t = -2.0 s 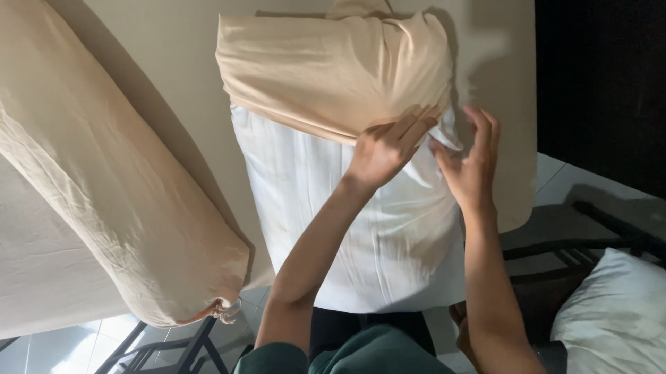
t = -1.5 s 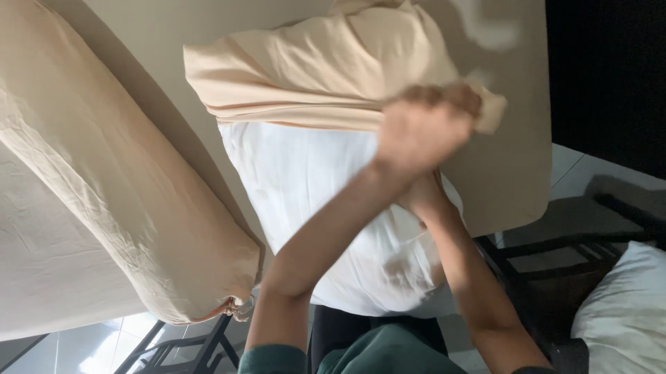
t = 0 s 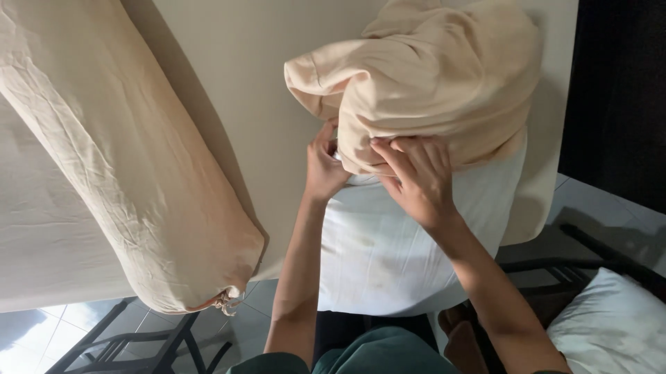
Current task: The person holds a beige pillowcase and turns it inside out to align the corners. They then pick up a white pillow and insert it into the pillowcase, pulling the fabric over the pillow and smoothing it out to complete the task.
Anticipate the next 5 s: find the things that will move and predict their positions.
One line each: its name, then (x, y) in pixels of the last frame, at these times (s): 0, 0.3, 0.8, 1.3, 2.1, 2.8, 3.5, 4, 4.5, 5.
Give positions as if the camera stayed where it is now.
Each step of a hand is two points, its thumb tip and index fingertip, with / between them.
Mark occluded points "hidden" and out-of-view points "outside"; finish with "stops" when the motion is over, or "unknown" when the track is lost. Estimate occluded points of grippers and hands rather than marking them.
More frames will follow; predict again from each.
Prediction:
beige pillowcase: (427, 88) (419, 112) (390, 87) (400, 83) (376, 15) (381, 68) (386, 68) (476, 62) (477, 74) (480, 65)
white pillow: (411, 223) (407, 237) (385, 212) (387, 203) (367, 213) (374, 230) (387, 236) (450, 191) (457, 216) (452, 211)
left hand: (375, 157)/(354, 119) (348, 154)/(339, 147) (285, 117)/(286, 106) (370, 162)/(346, 117) (347, 125)/(327, 127) (345, 142)/(320, 158) (384, 159)/(371, 149) (396, 119)/(358, 105) (400, 146)/(382, 145) (348, 100)/(357, 93)
right hand: (375, 155)/(368, 141) (346, 214)/(359, 225) (457, 180)/(451, 167) (468, 195)/(462, 189) (399, 125)/(409, 102) (412, 147)/(421, 118) (439, 187)/(456, 124) (538, 203)/(545, 188) (399, 159)/(398, 160) (439, 171)/(429, 159)

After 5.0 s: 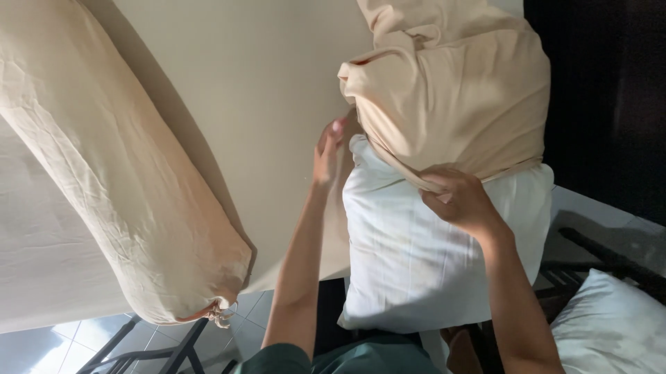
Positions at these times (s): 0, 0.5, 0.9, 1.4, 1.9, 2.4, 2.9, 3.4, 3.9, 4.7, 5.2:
beige pillowcase: (453, 93) (448, 106) (446, 114) (448, 105) (428, 59) (348, 41) (397, 62) (365, 66) (346, 101) (345, 110) (338, 86)
white pillow: (437, 229) (441, 229) (435, 241) (437, 232) (409, 229) (362, 237) (350, 233) (346, 239) (344, 247) (334, 258) (335, 209)
left hand: (335, 127)/(344, 119) (372, 149)/(379, 155) (364, 189)/(369, 184) (337, 162)/(352, 174) (405, 194)/(382, 197) (394, 239)/(367, 231) (347, 116)/(359, 91) (355, 134)/(328, 122) (312, 196)/(320, 193) (311, 182)/(288, 169) (265, 159)/(270, 159)
right hand: (422, 192)/(413, 181) (422, 126)/(424, 125) (450, 146)/(438, 121) (479, 162)/(472, 151) (407, 123)/(426, 106) (371, 147)/(399, 151) (408, 176)/(426, 178) (415, 149)/(432, 144) (390, 178)/(394, 179) (316, 236)/(353, 249) (375, 133)/(373, 106)

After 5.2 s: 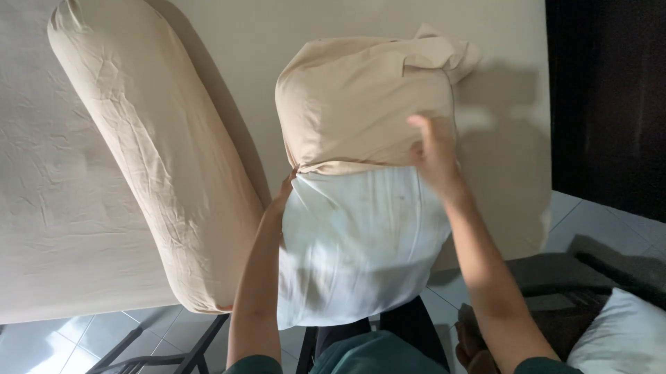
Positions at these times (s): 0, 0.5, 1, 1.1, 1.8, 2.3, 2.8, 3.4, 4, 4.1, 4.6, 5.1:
beige pillowcase: (369, 104) (366, 116) (406, 131) (411, 129) (424, 123) (420, 125) (393, 125) (388, 102) (385, 112) (388, 106) (390, 112) (382, 108)
white pillow: (362, 218) (356, 228) (373, 246) (374, 245) (374, 245) (371, 239) (365, 243) (360, 222) (355, 226) (356, 223) (352, 227) (348, 224)
left hand: (299, 169)/(301, 169) (284, 138)/(284, 152) (365, 112)/(339, 113) (372, 128)/(353, 121) (361, 154)/(366, 155) (347, 130)/(357, 138) (298, 151)/(300, 149) (424, 190)/(413, 153) (414, 190)/(418, 168) (447, 195)/(446, 151) (449, 180)/(444, 184) (433, 196)/(430, 183)
right hand: (412, 146)/(412, 121) (429, 164)/(423, 162) (455, 205)/(458, 193) (445, 162)/(470, 132) (424, 152)/(432, 139) (375, 203)/(373, 199) (427, 209)/(423, 212) (462, 127)/(464, 122) (479, 132)/(470, 137) (484, 127)/(472, 131) (477, 172)/(460, 167) (421, 208)/(412, 209)

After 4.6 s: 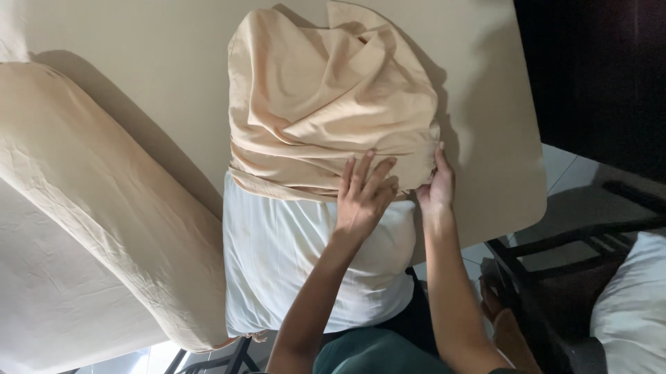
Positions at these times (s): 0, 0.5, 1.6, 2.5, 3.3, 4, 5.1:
beige pillowcase: (331, 109) (320, 108) (312, 121) (285, 125) (400, 99) (421, 129) (287, 113)
white pillow: (317, 239) (313, 237) (335, 256) (332, 244) (411, 217) (402, 272) (348, 268)
left hand: (397, 179)/(393, 183) (380, 202)/(374, 188) (309, 202)/(311, 207) (317, 239)/(284, 227) (394, 220)/(396, 209) (331, 180)/(321, 166) (360, 210)/(333, 196)
right hand: (445, 148)/(430, 142) (395, 196)/(387, 198) (354, 198)/(372, 183) (365, 151)/(361, 147) (428, 196)/(444, 154) (373, 252)/(381, 242) (389, 191)/(394, 164)

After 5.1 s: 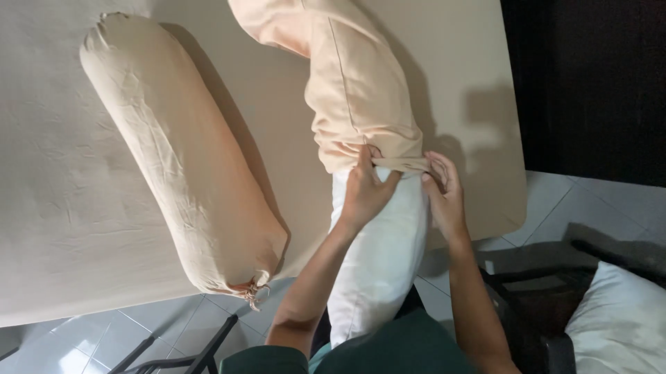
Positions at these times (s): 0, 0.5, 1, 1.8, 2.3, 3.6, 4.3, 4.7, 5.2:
beige pillowcase: (359, 88) (376, 73) (366, 108) (392, 97) (430, 98) (438, 122) (448, 126) (447, 122) (422, 133)
white pillow: (377, 234) (374, 218) (366, 238) (383, 220) (423, 205) (416, 256) (421, 252) (424, 249) (414, 260)
left hand: (404, 173)/(382, 159) (354, 139)/(356, 128) (357, 177)/(350, 175) (375, 181)/(384, 168) (449, 229)/(455, 203) (398, 197)/(360, 171) (357, 161)/(368, 161) (412, 139)/(413, 149) (373, 200)/(371, 205)
right hand: (423, 173)/(429, 153) (414, 164)/(419, 163) (386, 234)/(383, 223) (437, 189)/(440, 176) (503, 186)/(496, 175) (382, 236)/(391, 230) (463, 140)/(465, 144) (458, 138)/(464, 140) (418, 189)/(421, 186)

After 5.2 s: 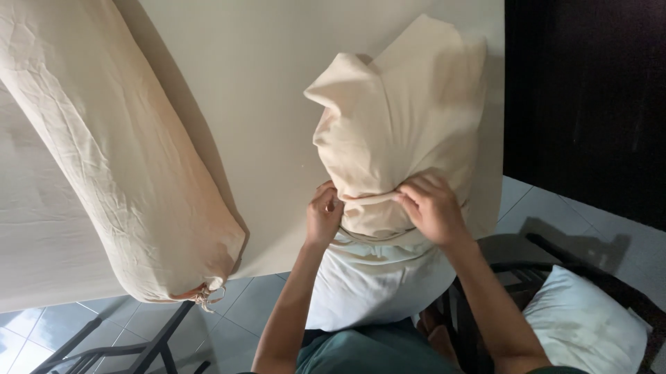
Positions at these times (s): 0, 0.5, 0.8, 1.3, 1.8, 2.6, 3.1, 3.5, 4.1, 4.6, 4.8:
beige pillowcase: (404, 130) (389, 122) (382, 105) (375, 101) (394, 112) (395, 110) (393, 115) (413, 114) (417, 109) (407, 126) (413, 130)
white pillow: (383, 270) (381, 251) (383, 234) (385, 225) (391, 234) (388, 234) (389, 237) (391, 242) (388, 239) (383, 252) (384, 254)
left hand: (344, 198)/(342, 203) (327, 177)/(326, 177) (340, 167)/(321, 146) (382, 169)/(363, 129) (376, 165)/(367, 140) (452, 133)/(449, 100) (433, 179)/(427, 177) (331, 71)/(320, 73) (338, 128)/(331, 117) (308, 158)/(313, 156) (326, 136)/(330, 142)
right hand: (394, 195)/(397, 193) (461, 132)/(441, 97) (415, 91)/(417, 91) (396, 82)/(402, 84) (445, 149)/(441, 147) (476, 132)/(468, 134) (442, 161)/(425, 150) (449, 182)/(446, 177) (385, 180)/(385, 178) (387, 205)/(382, 205) (395, 216)/(396, 214)

